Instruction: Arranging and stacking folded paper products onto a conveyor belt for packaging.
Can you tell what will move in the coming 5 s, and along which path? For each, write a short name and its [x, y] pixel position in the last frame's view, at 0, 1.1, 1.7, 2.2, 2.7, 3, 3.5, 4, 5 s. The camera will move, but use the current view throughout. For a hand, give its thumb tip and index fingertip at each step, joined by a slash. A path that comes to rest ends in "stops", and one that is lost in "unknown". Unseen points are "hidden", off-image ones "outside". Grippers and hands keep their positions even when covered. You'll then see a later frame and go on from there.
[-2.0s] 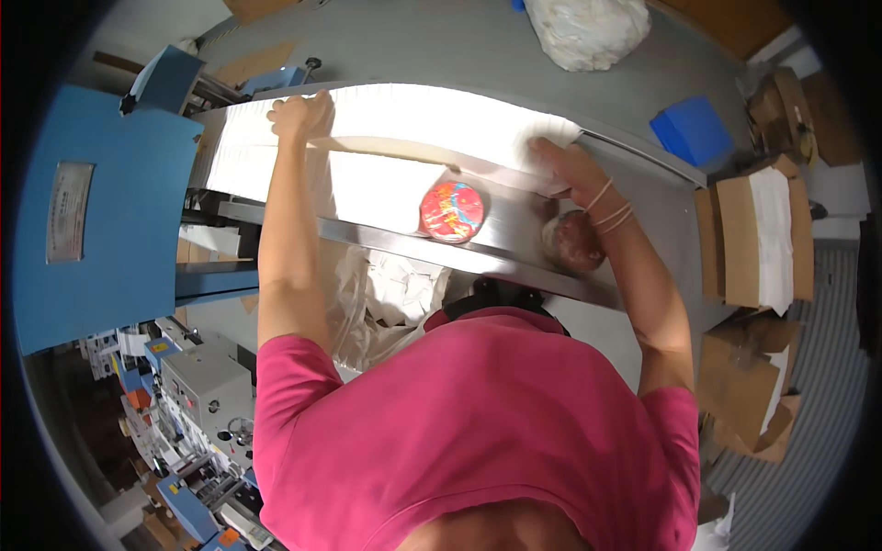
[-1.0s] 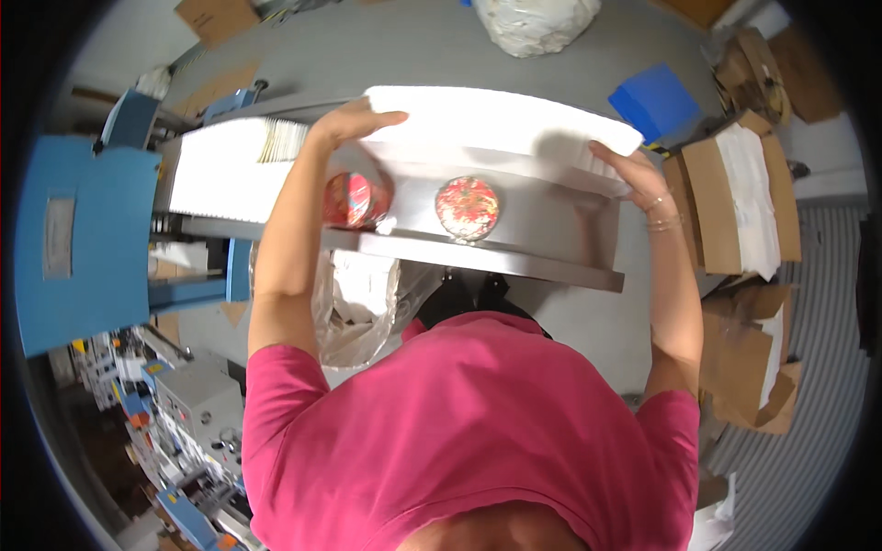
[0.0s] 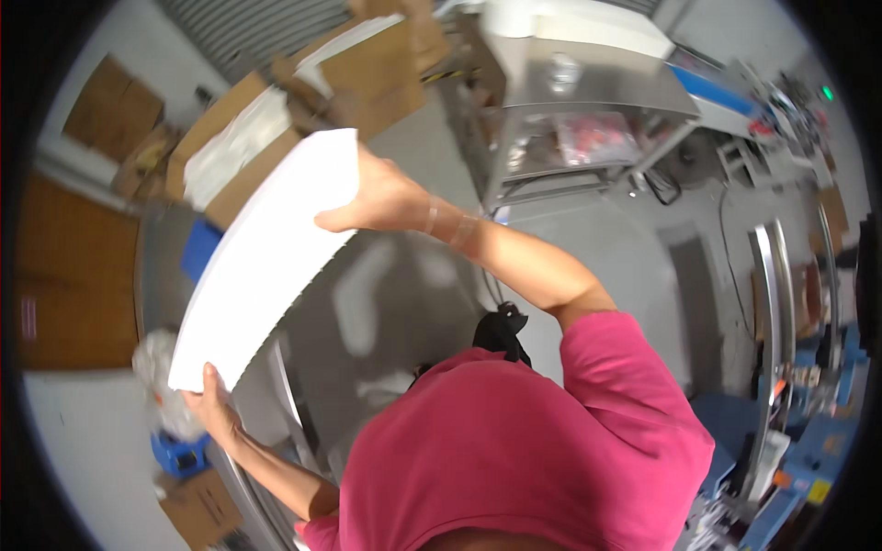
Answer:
long row of folded white napkins: [262, 255] [635, 87] [620, 83] [643, 80] [650, 78] [652, 72] [650, 75] stops
small white napkin stack: hidden hidden hidden hidden [725, 46] [717, 58] [752, 61] stops
small white napkin stack: hidden hidden hidden hidden hidden hidden hidden [717, 59] [751, 64]
left hand: [207, 368]/[193, 359] [602, 66]/[574, 67] [561, 56]/[539, 73] [591, 55]/[565, 49] [685, 90]/[675, 79] [672, 94]/[665, 76] [676, 98]/[671, 86] [669, 97]/[665, 83] [675, 101]/[670, 91]
right hand: [326, 223]/[324, 157] [676, 99]/[669, 99] [662, 87]/[653, 86] [670, 78]/[665, 84] [677, 89]/[669, 87] [681, 96]/[677, 102] [675, 85]/[672, 88] [687, 88]/[691, 79] [668, 89]/[656, 88]

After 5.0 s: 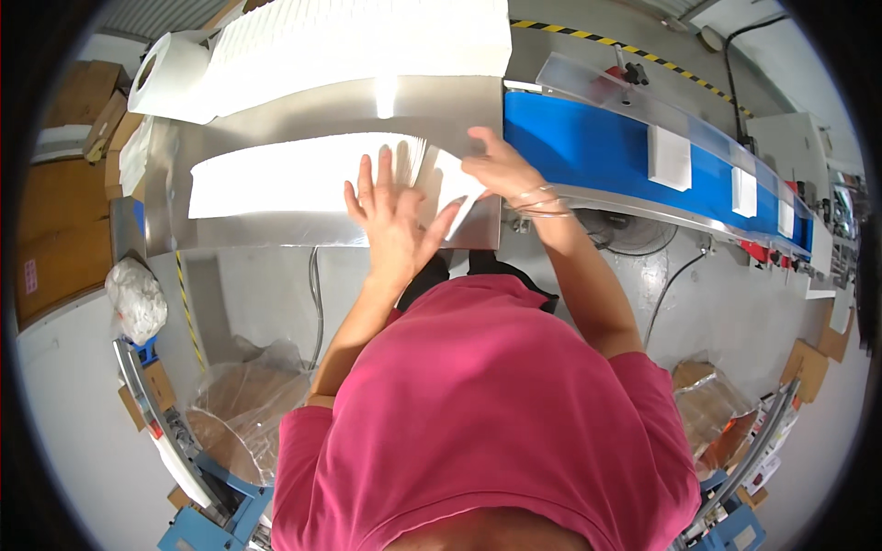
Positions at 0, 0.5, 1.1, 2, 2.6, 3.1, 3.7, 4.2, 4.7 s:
long row of folded white napkins: [306, 176] [303, 175] [299, 179] [294, 178] [285, 179] [277, 179] [271, 180] stops
small white napkin stack: [452, 186] [755, 194] [755, 194] [755, 194] [755, 194] [755, 194] hidden hidden hidden
small white napkin stack: hidden hidden hidden hidden hidden [530, 121] [688, 165] stops
small white napkin stack: hidden hidden hidden hidden hidden hidden [492, 126] [761, 201] [761, 201]
small white napkin stack: hidden hidden hidden hidden hidden hidden hidden [297, 184] [692, 165]
left hand: [436, 204]/[420, 186] [411, 200]/[410, 176] [393, 198]/[396, 171] [391, 199]/[393, 177] [368, 200]/[368, 175] [352, 190]/[343, 164] [338, 193]/[320, 166] [363, 199]/[350, 179] [344, 198]/[349, 179]
right hand: [464, 158]/[478, 136] [473, 141]/[507, 124] [517, 133]/[552, 116] [508, 138]/[538, 119] [523, 136]/[554, 118] [569, 138]/[589, 122] [542, 139]/[554, 124] [415, 155]/[427, 139] [433, 138]/[454, 137]

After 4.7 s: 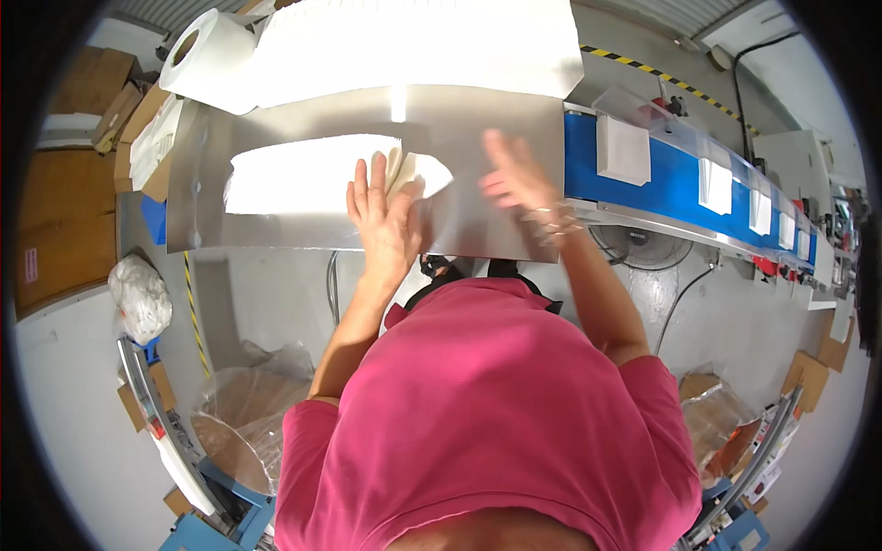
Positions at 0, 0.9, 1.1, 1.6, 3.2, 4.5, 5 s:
long row of folded white napkins: [324, 175] [306, 171] [302, 175] [305, 176] [293, 174] [284, 174] [281, 173]
small white napkin stack: hidden [418, 183] [644, 157] [644, 157] [644, 157] hidden hidden
small white napkin stack: hidden hidden [465, 171] [641, 156] [641, 156] hidden hidden
small white napkin stack: hidden hidden hidden hidden hidden [445, 157] [649, 155]
left hand: [406, 203]/[414, 183] [402, 205]/[397, 191] [363, 191]/[350, 171] [372, 203]/[379, 184] [346, 199]/[352, 179] [315, 187]/[297, 168] [324, 196]/[324, 179]
right hand: [497, 151]/[509, 151] [428, 169]/[437, 160] [494, 171]/[495, 151] [471, 131]/[488, 140] [443, 126]/[463, 141] [479, 154]/[477, 145] [423, 122]/[436, 138]

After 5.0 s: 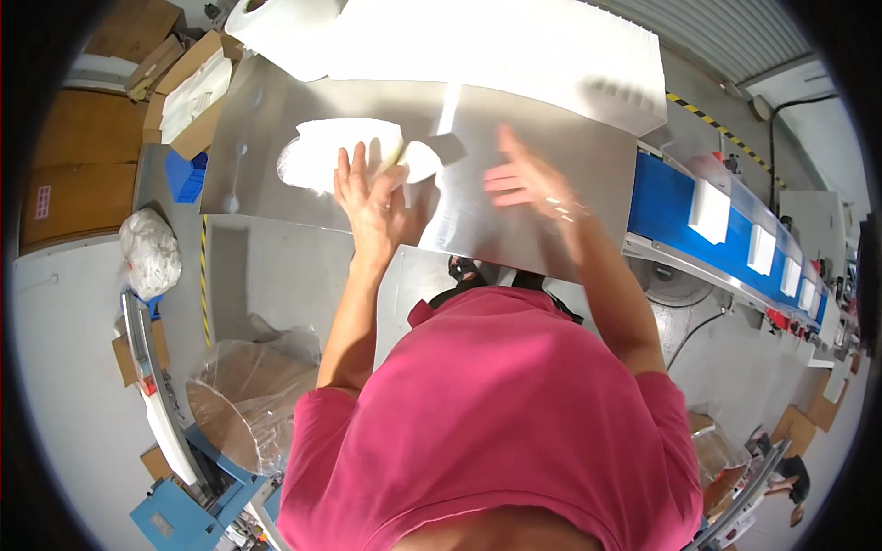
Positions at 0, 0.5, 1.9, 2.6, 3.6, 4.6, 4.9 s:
long row of folded white napkins: [351, 152] [350, 145] [509, 180] [549, 178] [535, 179] [517, 173] [546, 169]
small white napkin stack: hidden [601, 171] [825, 300] [825, 300] hidden hidden hidden
small white napkin stack: hidden hidden [701, 209] [765, 249] [765, 249] hidden hidden
small white napkin stack: hidden hidden hidden [705, 241] [819, 294] stops
small white napkin stack: hidden hidden hidden hidden [610, 191] [763, 250] [763, 250]
small white napkin stack: hidden hidden hidden hidden hidden [679, 195] [725, 224]
left hand: [394, 185]/[399, 168] [353, 166]/[338, 140] [500, 201]/[479, 150] [561, 223]/[575, 200] [535, 205]/[541, 175] [510, 182]/[493, 147] [534, 184]/[536, 147]
right hand: [510, 132]/[510, 148] [601, 200]/[604, 188] [707, 219]/[712, 213] [589, 187]/[583, 185] [640, 197]/[636, 182] [693, 215]/[701, 210] [691, 216]/[705, 216]

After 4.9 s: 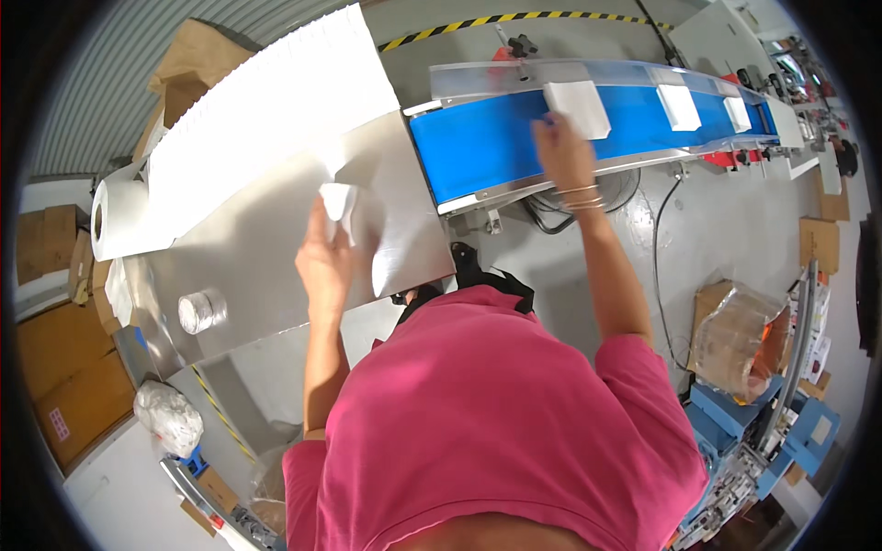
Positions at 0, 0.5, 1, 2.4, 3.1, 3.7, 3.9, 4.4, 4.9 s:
long row of folded white napkins: [339, 209] [509, 128] [635, 116] hidden hidden hidden hidden hidden hidden
left hand: [337, 230]/[319, 199] [444, 204]/[464, 170] [375, 259]/[361, 238] [215, 493]/[214, 504] [210, 493]/[221, 503] [221, 509]/[222, 523] [246, 526]/[250, 522] [251, 536]/[252, 531] [241, 538]/[248, 533]
right hand: [531, 130]/[554, 116] [538, 120]/[529, 108] [573, 90]/[590, 77] [157, 420]/[159, 419] [169, 459]/[173, 459] [205, 499]/[209, 499] [217, 518]/[221, 519] [243, 546]/[247, 544] [248, 540]/[251, 538]

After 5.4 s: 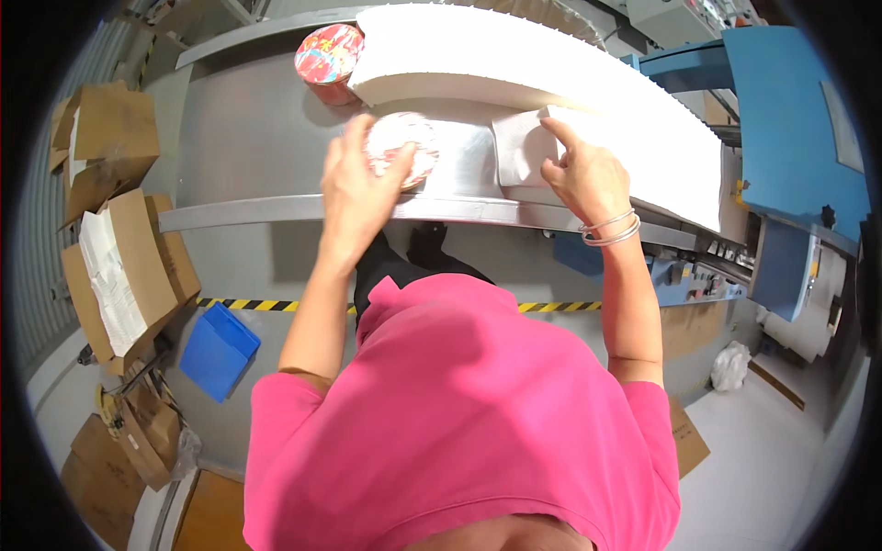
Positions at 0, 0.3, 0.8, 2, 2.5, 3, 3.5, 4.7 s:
long row of folded white napkins: [510, 62] [510, 62] [510, 62] [511, 53] [541, 70] [541, 65] [529, 64] [355, 43]
red printed can: [331, 58] [331, 58] [339, 56] [392, 154] stops
foil-wrapped patterned can: [401, 147] [507, 148] stops
left hand: [411, 150]/[370, 120] [509, 160]/[475, 120] [345, 91]/[311, 25] [390, 41]/[403, 40] [429, 55]/[414, 42] [416, 37]/[395, 29] [392, 31]/[381, 32] [224, 60]/[232, 53]
right hand: [553, 161]/[547, 124] [559, 160]/[555, 120] [359, 78]/[368, 54] [396, 103]/[397, 38] [655, 139]/[660, 133] [664, 117]/[661, 116] [650, 116]/[647, 118] [472, 65]/[519, 83]

